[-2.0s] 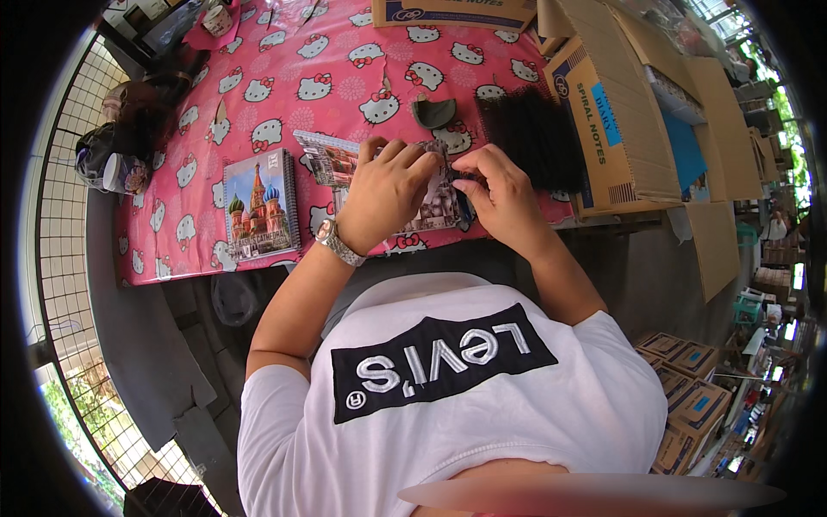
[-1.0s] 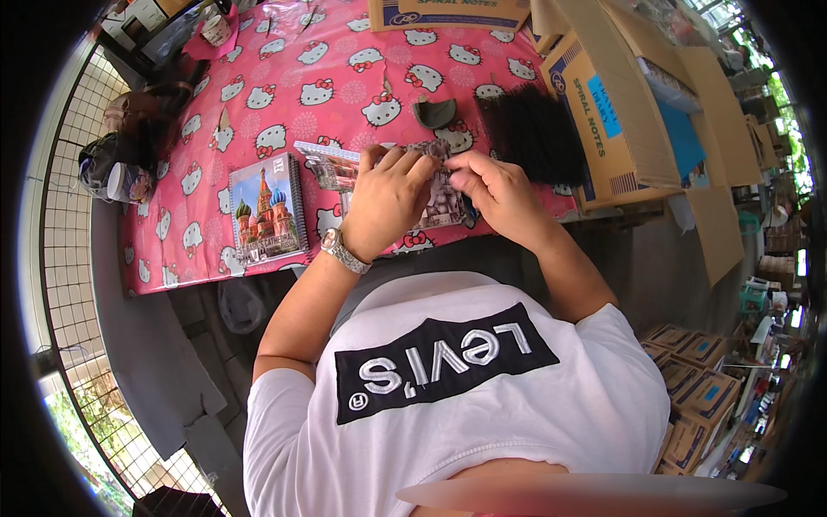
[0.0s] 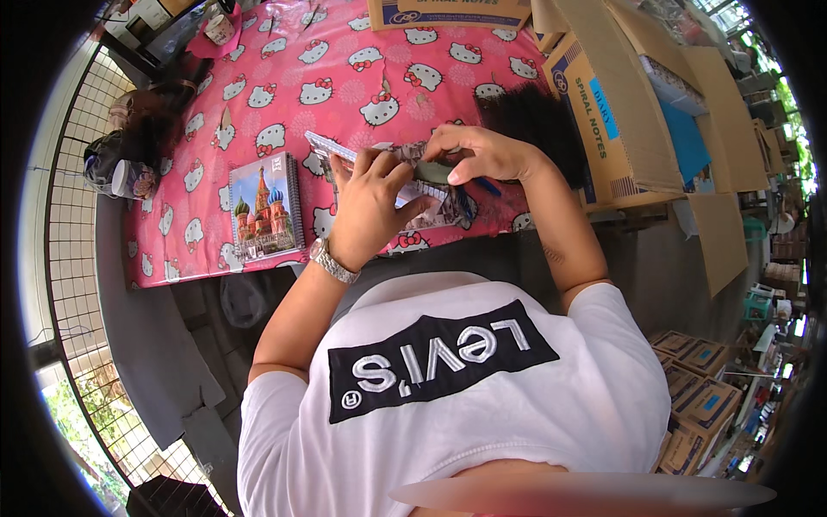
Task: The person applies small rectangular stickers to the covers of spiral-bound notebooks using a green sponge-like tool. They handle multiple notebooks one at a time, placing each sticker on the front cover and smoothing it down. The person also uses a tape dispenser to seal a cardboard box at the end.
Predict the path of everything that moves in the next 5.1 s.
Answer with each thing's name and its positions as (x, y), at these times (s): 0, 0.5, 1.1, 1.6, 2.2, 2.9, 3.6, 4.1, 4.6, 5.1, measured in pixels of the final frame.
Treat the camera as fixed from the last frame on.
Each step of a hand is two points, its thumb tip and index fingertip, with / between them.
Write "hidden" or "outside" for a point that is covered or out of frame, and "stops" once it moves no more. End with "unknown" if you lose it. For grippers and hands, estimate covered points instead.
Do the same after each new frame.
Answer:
spiral notebook with cathedral cover: (375, 174) (368, 180) (354, 198) (355, 208) (365, 206) (373, 198) (382, 187) (367, 157) (372, 148) (379, 149)
curved green sponge-like tool: (434, 172) (438, 159) (396, 175) (371, 189) (358, 177) (326, 165) (370, 120) (429, 117) stops
blue-handled pliers: (473, 194) (473, 194) (473, 194) (473, 194) (473, 194) hidden hidden (466, 194) (345, 219) (354, 233)
black spiral coil: (472, 207) (472, 205) (463, 206) (434, 214) (419, 198) (405, 187) (400, 168) (372, 127) (366, 133) (377, 133)
left hand: (423, 205)/(411, 174) (397, 193)/(382, 158) (377, 205)/(353, 181) (375, 208)/(352, 182) (371, 201)/(347, 173) (333, 186)/(326, 167) (337, 174)/(327, 160) (335, 173)/(325, 167) (333, 185)/(328, 174) (327, 192)/(325, 177)
right hand: (467, 175)/(432, 168) (452, 166)/(413, 154) (426, 189)/(385, 172) (419, 185)/(380, 172) (392, 177)/(357, 166) (368, 169)/(341, 158) (384, 133)/(381, 120) (469, 197)/(474, 170) (376, 227)/(363, 181) (378, 230)/(360, 215)

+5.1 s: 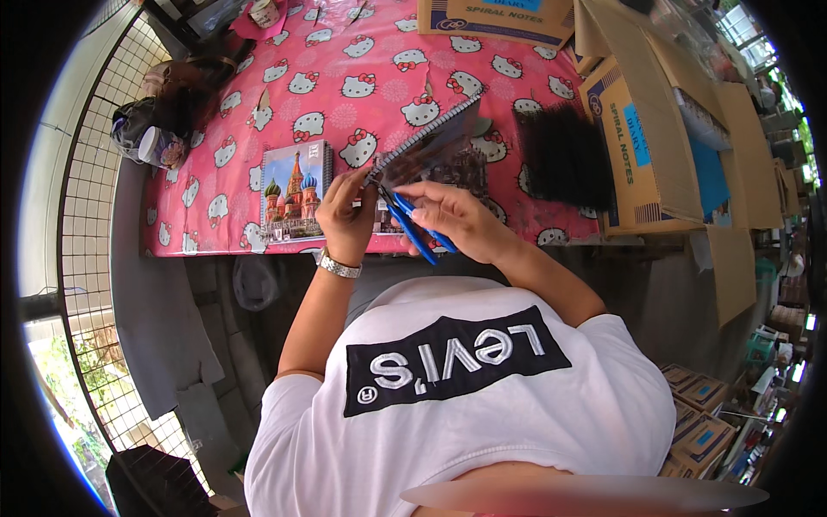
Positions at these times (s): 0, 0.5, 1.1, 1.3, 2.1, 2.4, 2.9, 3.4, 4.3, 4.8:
spiral notebook with cathedral cover: (429, 146) (295, 193) stops
spiral notebook with cathedral cover: hidden (428, 195) (428, 195) (428, 195) (394, 172) (402, 158) (405, 157) stops
blue-handled pliers: (408, 220) (498, 201) (505, 208) stops
black spiral coil: (426, 131) (327, 191) (329, 190) (326, 195) (334, 185) stops
black spiral coil: hidden hidden hidden (544, 146) (496, 168) (497, 154) (497, 159) (495, 168) (493, 186) (492, 180)
left hand: (366, 183)/(367, 168) (302, 138)/(301, 127) (291, 199)/(275, 175) (288, 199)/(274, 177) (428, 181)/(444, 166) (450, 166)/(453, 150) (462, 169)/(451, 153) (464, 176)/(455, 158) (462, 181)/(454, 161) (462, 183)/(456, 164)
right hand: (416, 225)/(398, 209) (501, 195)/(508, 176) (530, 135)/(536, 133) (548, 124)/(542, 122) (497, 181)/(491, 164) (498, 167)/(492, 152) (497, 170)/(489, 153) (500, 177)/(487, 160) (497, 193)/(485, 174) (489, 194)/(485, 170)

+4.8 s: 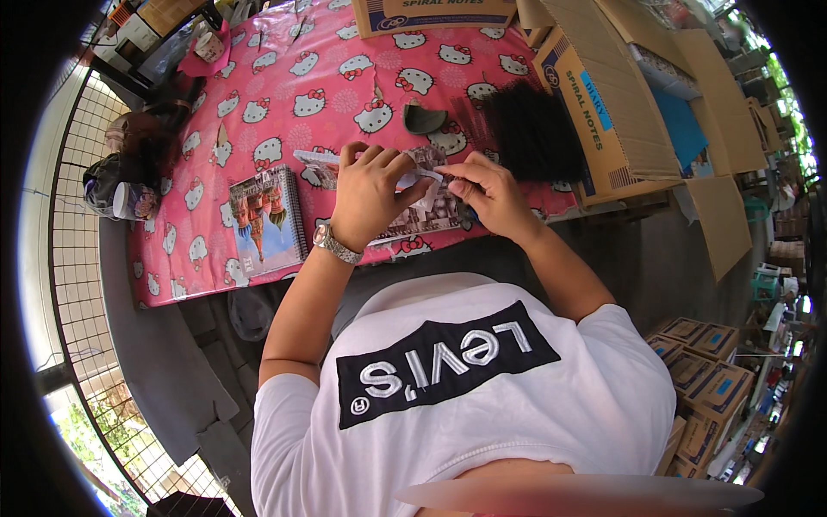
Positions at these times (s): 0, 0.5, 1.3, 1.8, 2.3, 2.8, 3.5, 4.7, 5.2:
spiral notebook with cathedral cover: (364, 172) (351, 176) (366, 186) (401, 176) hidden hidden hidden hidden hidden
left hand: (421, 183)/(411, 165) (404, 184)/(412, 169) (401, 132)/(401, 132) (441, 113)/(447, 106) (666, 225)/(667, 222) (677, 232)/(672, 226) (746, 185)/(755, 183) (696, 193)/(694, 192) (698, 177)/(697, 174)
right hand: (449, 189)/(441, 165) (434, 194)/(435, 173) (469, 166)/(478, 137) (558, 228)/(555, 207) (678, 284)/(674, 272) (695, 261)/(691, 252) (683, 201)/(682, 194) (700, 160)/(699, 157) (674, 167)/(670, 164)

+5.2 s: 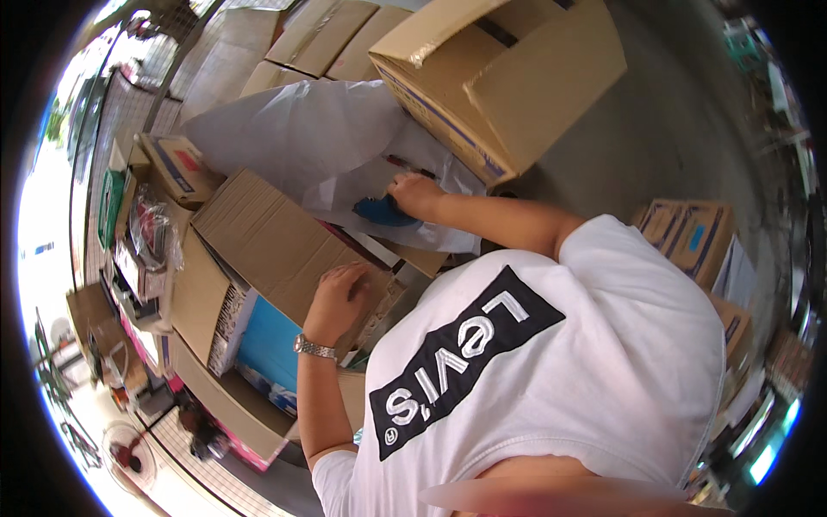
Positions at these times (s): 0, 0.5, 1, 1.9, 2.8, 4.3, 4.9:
blue tape dispenser: (388, 207) (385, 211) (366, 201) outside (511, 17) (497, 29) (493, 44)
brown cardboard box: (498, 80) (498, 80) (498, 80) (496, 66) (511, 46) (511, 46) (481, 81)
left hand: (362, 290)/(368, 270) (346, 281)/(340, 268) (356, 292)/(360, 285) (502, 97)/(470, 66) (469, 46)/(480, 38) (425, 73)/(442, 67) (414, 152)/(410, 154)
right hand: (399, 197)/(396, 193) (383, 189)/(378, 183) (381, 213)/(363, 178) outside (540, 24)/outside (537, 36)/(490, 11) (507, 59)/(462, 51)

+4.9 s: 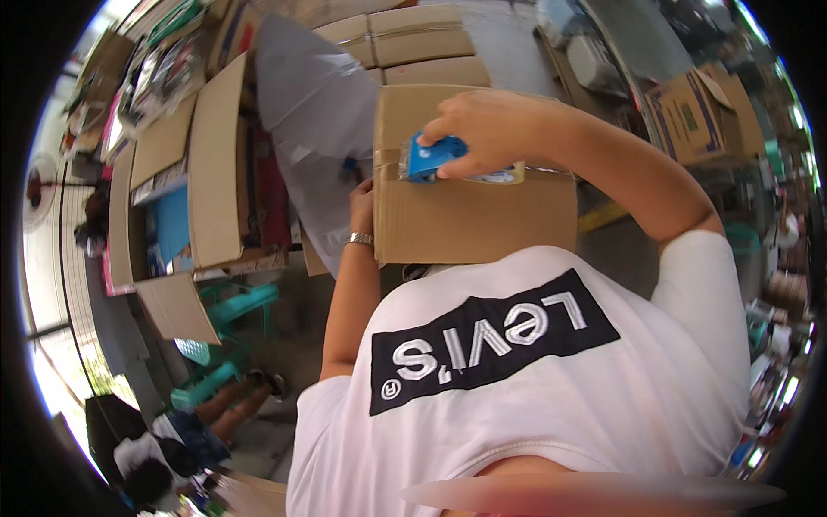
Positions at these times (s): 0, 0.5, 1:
blue tape dispenser: (452, 158) (593, 174) (578, 204)
left hand: (375, 181)/(375, 180) (413, 188)/(403, 143) (557, 230)/(559, 180)
right hand: (449, 177)/(430, 144) (616, 196)/(591, 164) (566, 206)/(563, 187)

